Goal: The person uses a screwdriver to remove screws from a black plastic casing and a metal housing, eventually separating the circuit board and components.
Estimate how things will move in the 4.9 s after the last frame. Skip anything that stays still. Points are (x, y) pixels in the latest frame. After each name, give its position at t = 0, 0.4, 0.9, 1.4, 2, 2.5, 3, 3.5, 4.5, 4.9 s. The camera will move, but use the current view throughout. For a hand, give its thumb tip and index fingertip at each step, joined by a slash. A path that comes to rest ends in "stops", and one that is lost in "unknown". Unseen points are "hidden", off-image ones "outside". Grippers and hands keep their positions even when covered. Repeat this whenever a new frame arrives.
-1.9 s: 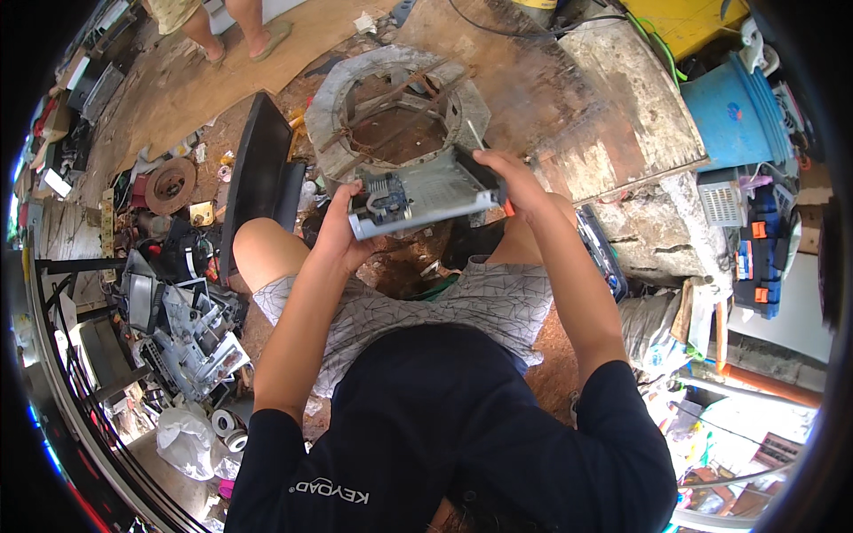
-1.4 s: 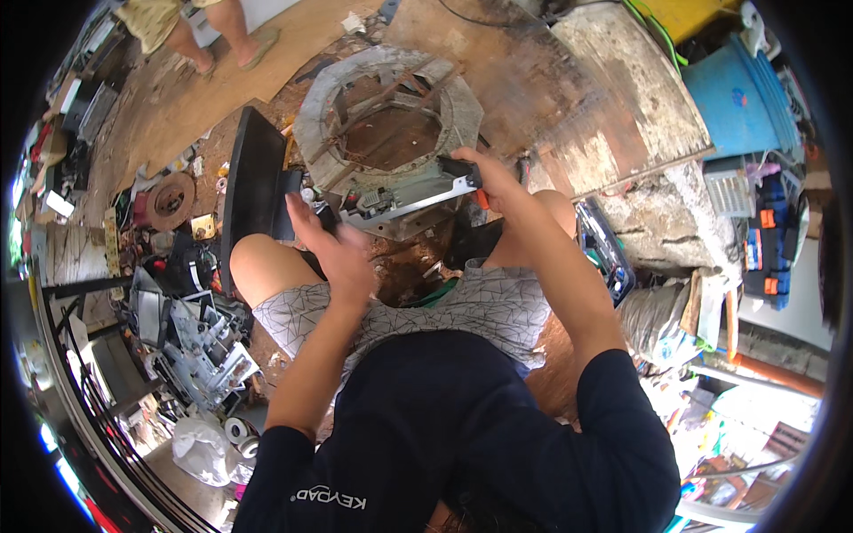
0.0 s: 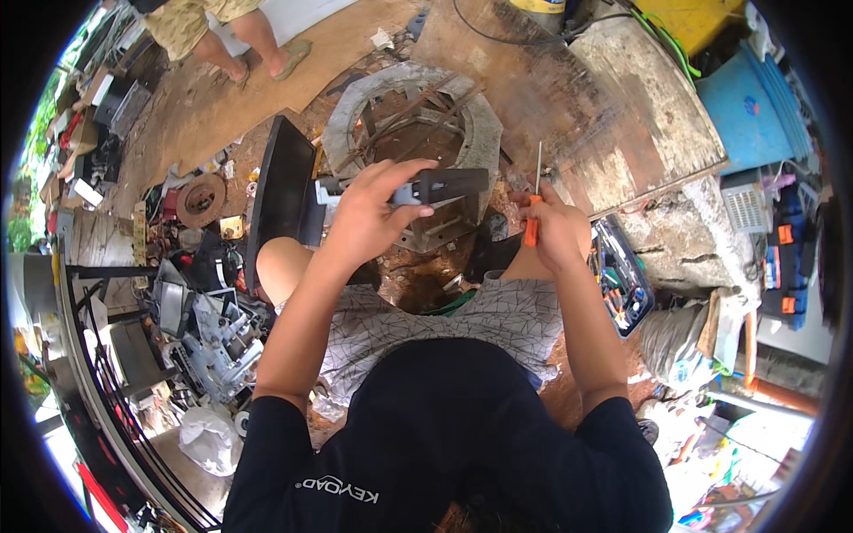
metal device housing with circuit board and black front panel: (404, 189) (413, 174) (421, 173) (423, 171) (424, 171) (428, 173) (425, 177) (427, 178) (421, 171) (418, 172)
orange-handled screwdriver: (534, 203) (549, 176) (522, 140) (522, 138) (511, 134) (492, 146) (509, 142) (501, 144) (484, 129) (490, 122)
left hand: (422, 213)/(429, 168) (471, 188)/(470, 158) (476, 181)/(469, 161) (477, 180)/(470, 163) (478, 180)/(473, 159) (484, 182)/(478, 158) (486, 186)/(483, 164) (486, 188)/(483, 171) (480, 179)/(477, 158) (483, 178)/(477, 155)
right hand: (527, 200)/(526, 176) (559, 190)/(553, 168) (536, 141)/(530, 129) (534, 141)/(530, 128) (520, 132)/(527, 127) (521, 142)/(520, 133) (517, 140)/(535, 144) (538, 142)/(527, 134) (501, 128)/(483, 107) (504, 127)/(489, 108)

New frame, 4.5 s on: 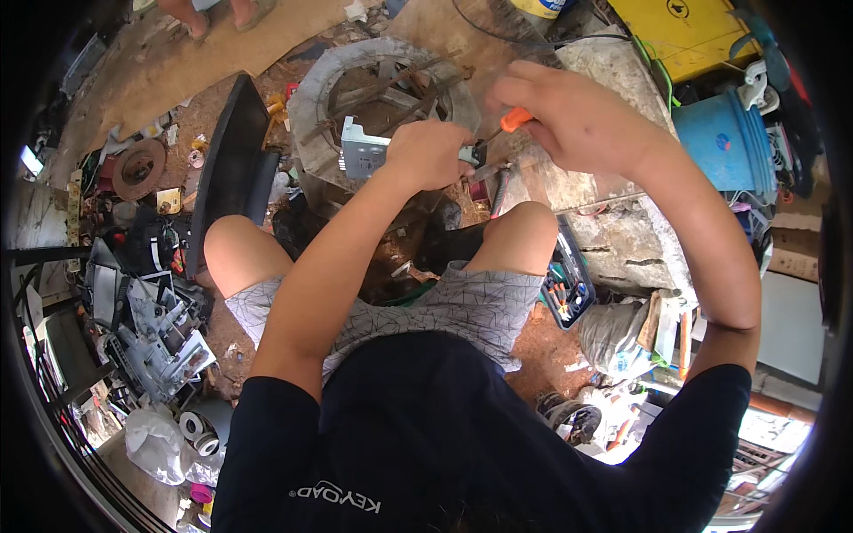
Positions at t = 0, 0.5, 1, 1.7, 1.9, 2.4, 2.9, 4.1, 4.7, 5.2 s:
metal device housing with circuit board and black front panel: (404, 152) (400, 153) (404, 156) (404, 157) (410, 156) (405, 158) (405, 158) (391, 147) (413, 159) (428, 161)
orange-handled screwdriver: (508, 124) (513, 118) (518, 123) (520, 127) (514, 133) (512, 142) (522, 144) hidden (608, 190) (547, 307)
left hand: (467, 169)/(466, 147) (471, 169)/(466, 144) (472, 174)/(473, 148) (475, 177)/(478, 149) (470, 177)/(471, 151) (472, 176)/(473, 151) (471, 173)/(471, 149) (460, 168)/(457, 144) (444, 169)/(434, 147) (425, 135)/(408, 139)
right hand: (526, 127)/(513, 102) (526, 126)/(516, 104) (536, 132)/(535, 115) (542, 126)/(550, 131) (542, 139)/(529, 130) (542, 149)/(543, 143) (534, 152)/(544, 159) (522, 135)/(522, 117) (619, 201)/(615, 183) (530, 302)/(537, 304)

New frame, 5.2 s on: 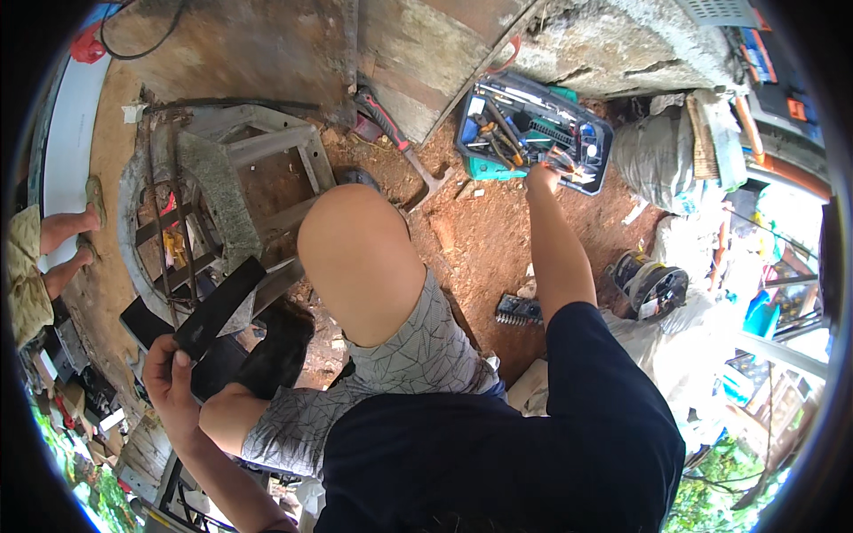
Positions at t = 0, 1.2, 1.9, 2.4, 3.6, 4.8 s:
metal device housing with circuit board and black front panel: (213, 326) (183, 356) (193, 340) (203, 339) (215, 334) (213, 334)
blue and black screwdriver: hidden (184, 431) (139, 382) (144, 382) (543, 171) hidden
left hand: (179, 348)/(184, 346) (208, 337)/(189, 314) (211, 328)/(193, 299) (221, 332)/(199, 300) (195, 354)/(185, 334) (183, 349)/(181, 337)
right hand: (533, 170)/(543, 166) (204, 477)/(157, 422) (130, 391)/(105, 363) (138, 397)/(120, 369) (535, 173)/(530, 172) (570, 177)/(563, 177)

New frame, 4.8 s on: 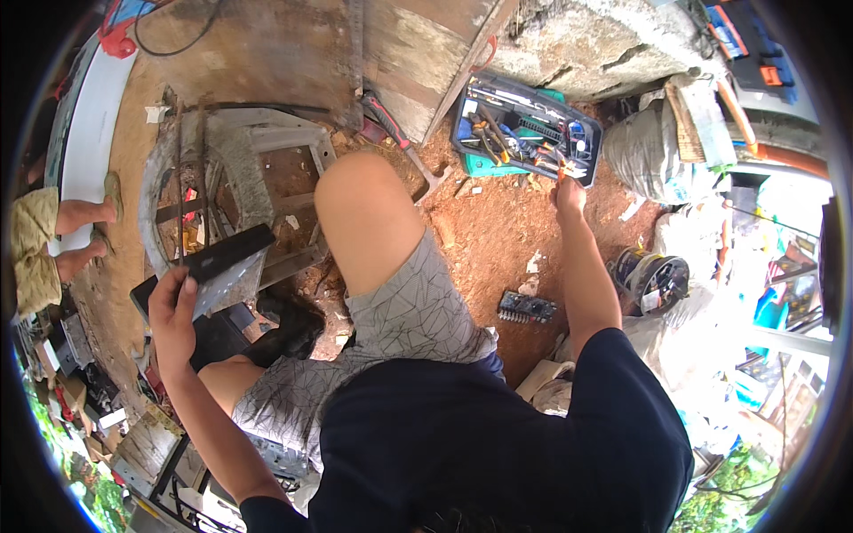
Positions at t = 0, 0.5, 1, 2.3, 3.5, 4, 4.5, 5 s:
metal device housing with circuit board and black front panel: (220, 273) (200, 299) (201, 280) (210, 275) (214, 273) (217, 283) (216, 275) (223, 266)
orange-handled screwdriver: (561, 168) (388, 137) (152, 290) (161, 308) (154, 307) (162, 282) (183, 253) (180, 246)
left hand: (189, 280)/(189, 272) (223, 268)/(210, 248) (229, 256)/(211, 231) (235, 258)/(217, 227) (241, 254)/(224, 238) (245, 262)/(227, 238) (242, 251)/(226, 225) (247, 246)/(229, 216)
right hand: (568, 176)/(561, 176) (415, 158)/(397, 118) (147, 298)/(141, 270) (173, 320)/(159, 313) (157, 312)/(146, 306) (156, 282)/(157, 269) (171, 251)/(193, 235) (172, 248)/(187, 229)

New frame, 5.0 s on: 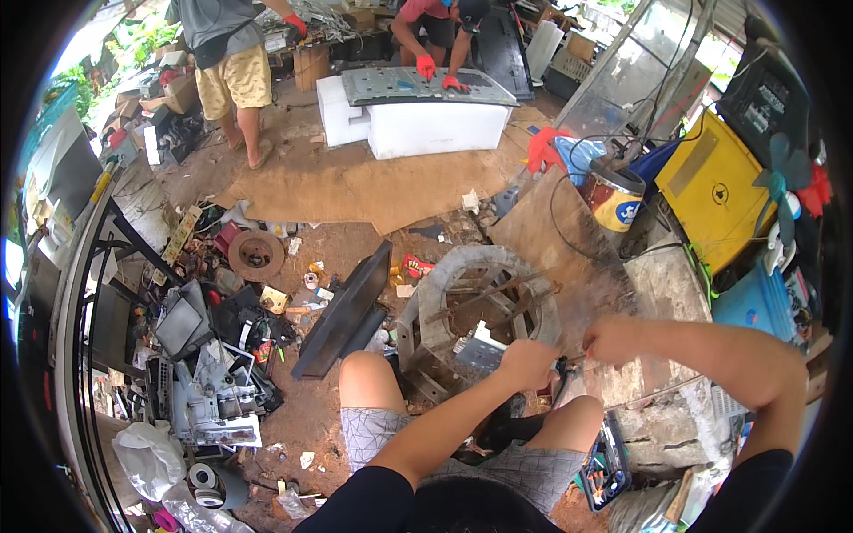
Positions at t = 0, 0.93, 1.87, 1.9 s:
right hand: (595, 355)/(598, 357) (594, 361)/(602, 359) (592, 352)/(588, 327) (594, 352)/(590, 325)

